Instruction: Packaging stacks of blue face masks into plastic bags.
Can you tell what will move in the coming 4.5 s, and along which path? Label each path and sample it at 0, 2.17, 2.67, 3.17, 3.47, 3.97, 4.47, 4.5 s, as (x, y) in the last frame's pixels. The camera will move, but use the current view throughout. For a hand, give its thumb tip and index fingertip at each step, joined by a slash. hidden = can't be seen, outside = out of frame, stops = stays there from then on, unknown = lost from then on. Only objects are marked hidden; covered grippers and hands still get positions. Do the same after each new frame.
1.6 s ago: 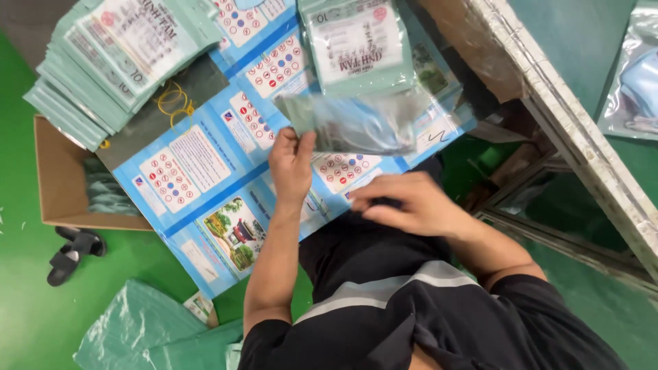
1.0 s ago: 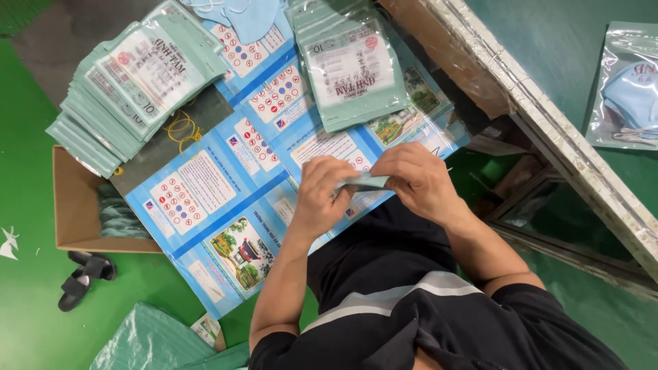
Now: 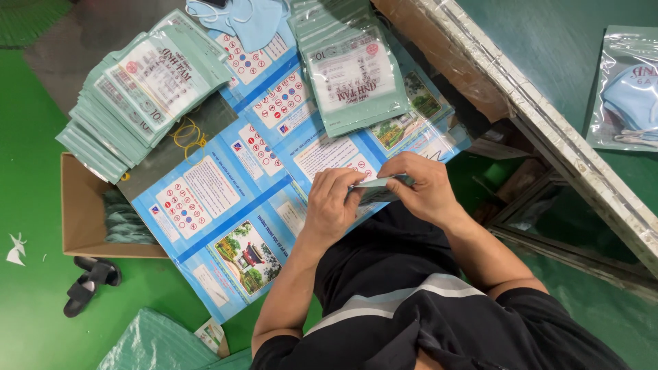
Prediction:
stack of blue face masks: hidden hidden hidden outside (427, 142) (372, 160) (380, 163) (382, 165)
left hand: (364, 188)/(360, 178) (466, 286)/(488, 291) (421, 240)/(456, 236) (453, 86)/(427, 17) (398, 148)/(403, 133) (360, 182)/(337, 147) (378, 182)/(356, 147) (379, 183)/(357, 148)

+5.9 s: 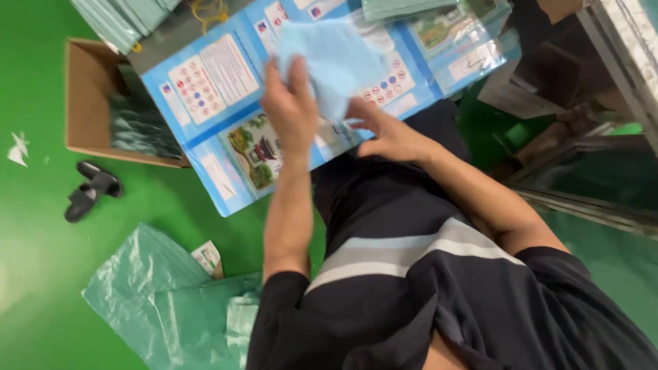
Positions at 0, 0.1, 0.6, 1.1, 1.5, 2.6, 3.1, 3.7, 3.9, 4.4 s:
stack of blue face masks: (331, 62) (356, 59) (398, 59) (390, 88) (332, 30) (401, 54) (409, 67) (418, 45) (402, 58) hidden
green printed plastic bag: (406, 7) (406, 7) (406, 7) (406, 7) outside outside outside (440, 4) (411, 43) (436, 77)
left hand: (295, 54)/(287, 52) (318, 65)/(301, 50) (361, 70)/(318, 46) (380, 102)/(371, 72) (307, 44)/(318, 32) (380, 51)/(374, 43) (388, 67)/(383, 48) (370, 80)/(384, 78) (361, 76)/(370, 66) (400, 101)/(401, 86)
right hand: (355, 153)/(337, 113) (369, 111)/(362, 91) (393, 76)/(407, 46) (394, 98)/(395, 59) (430, 12)/(424, 6) outside (429, 49)/(444, 13) (404, 83)/(402, 67) (385, 110)/(383, 96) (421, 90)/(434, 69)

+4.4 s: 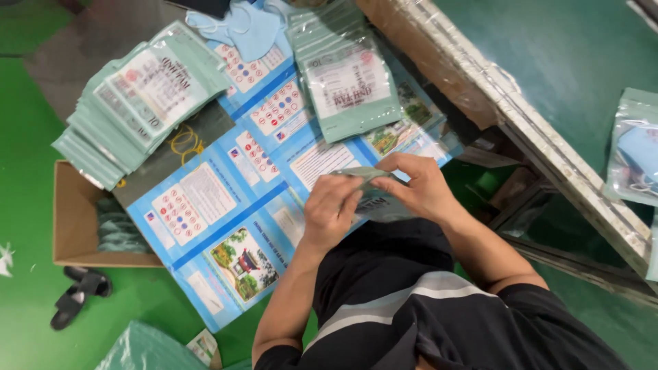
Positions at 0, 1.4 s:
left hand: (359, 189)/(358, 179) (369, 200)/(366, 194)
right hand: (375, 181)/(383, 165) (383, 201)/(380, 191)

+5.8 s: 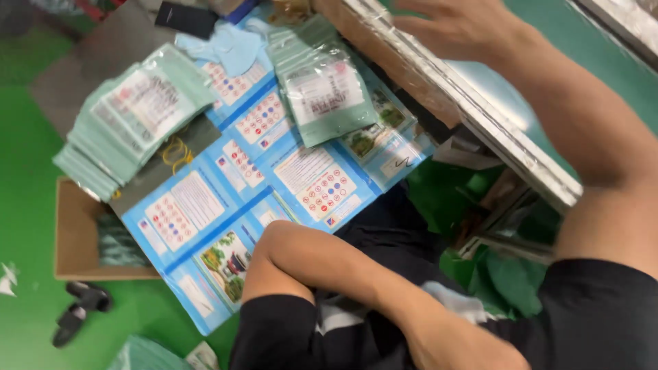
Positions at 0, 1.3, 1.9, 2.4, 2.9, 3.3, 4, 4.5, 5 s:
stack of blue face masks: hidden hidden hidden (332, 98) (309, 172) (305, 172) (260, 154) (261, 145) (271, 151)
left hand: outside (380, 255)/(385, 250) (376, 284)/(410, 267) (343, 129)/(323, 105) (311, 187)/(275, 156) (310, 191)/(285, 160) (245, 163)/(261, 155) (234, 154)/(256, 138) (246, 166)/(259, 153)

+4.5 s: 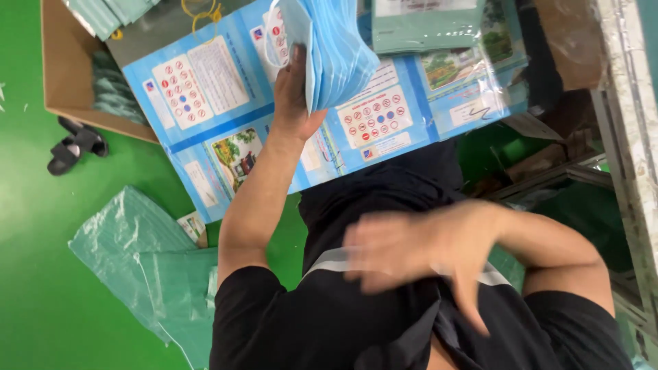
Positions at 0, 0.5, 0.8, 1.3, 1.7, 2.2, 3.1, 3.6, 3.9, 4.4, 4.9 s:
stack of blue face masks: (327, 51) (333, 63) (343, 96) (333, 84) (365, 70) (386, 74) (380, 104) (387, 91) (401, 116) (404, 96) (402, 68)
green printed plastic bag: (427, 23) (427, 23) (427, 23) (427, 23) outside outside (403, 16) (339, 55) (376, 83) (468, 18) (395, 50)
left hand: (293, 51)/(323, 39) (299, 72)/(318, 62) (334, 116)/(324, 83) (319, 100)/(311, 94) (343, 82)/(336, 61) (367, 81)/(346, 54) (356, 97)/(357, 86) (369, 77)/(361, 69) (381, 97)/(368, 72) (366, 102)/(366, 81) (342, 101)/(356, 92)
right hand: (472, 326)/(372, 278) (462, 281)/(405, 223) (343, 132)/(361, 56) (415, 46)/(421, 21) (428, 35)/(427, 28) (401, 73)/(406, 57) (398, 79)/(400, 68) (408, 70)/(431, 49) (402, 86)/(403, 45) (423, 77)/(437, 48) (361, 122)/(368, 105)

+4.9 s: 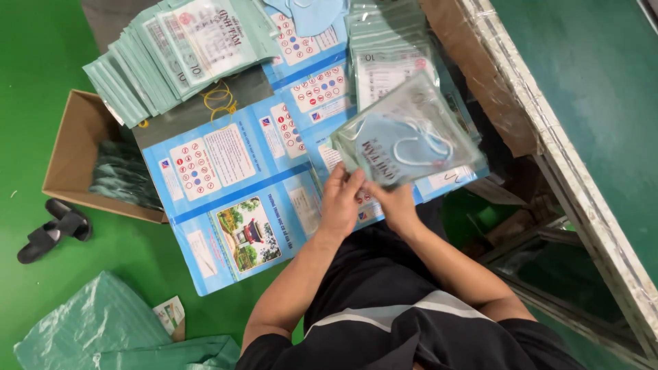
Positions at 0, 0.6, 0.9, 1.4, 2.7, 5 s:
green printed plastic bag: (406, 134) (390, 194) (387, 204) (387, 202) (475, 185) hidden
left hand: (352, 166)/(362, 159) (384, 203)/(382, 176) (380, 213)/(376, 190) (378, 202)/(375, 197) (432, 168)/(445, 158) (554, 148)/(571, 110)
right hand: (366, 184)/(370, 169) (410, 187)/(413, 178) (394, 199)/(396, 191) (395, 201)/(398, 193) (487, 188)/(488, 176) unknown

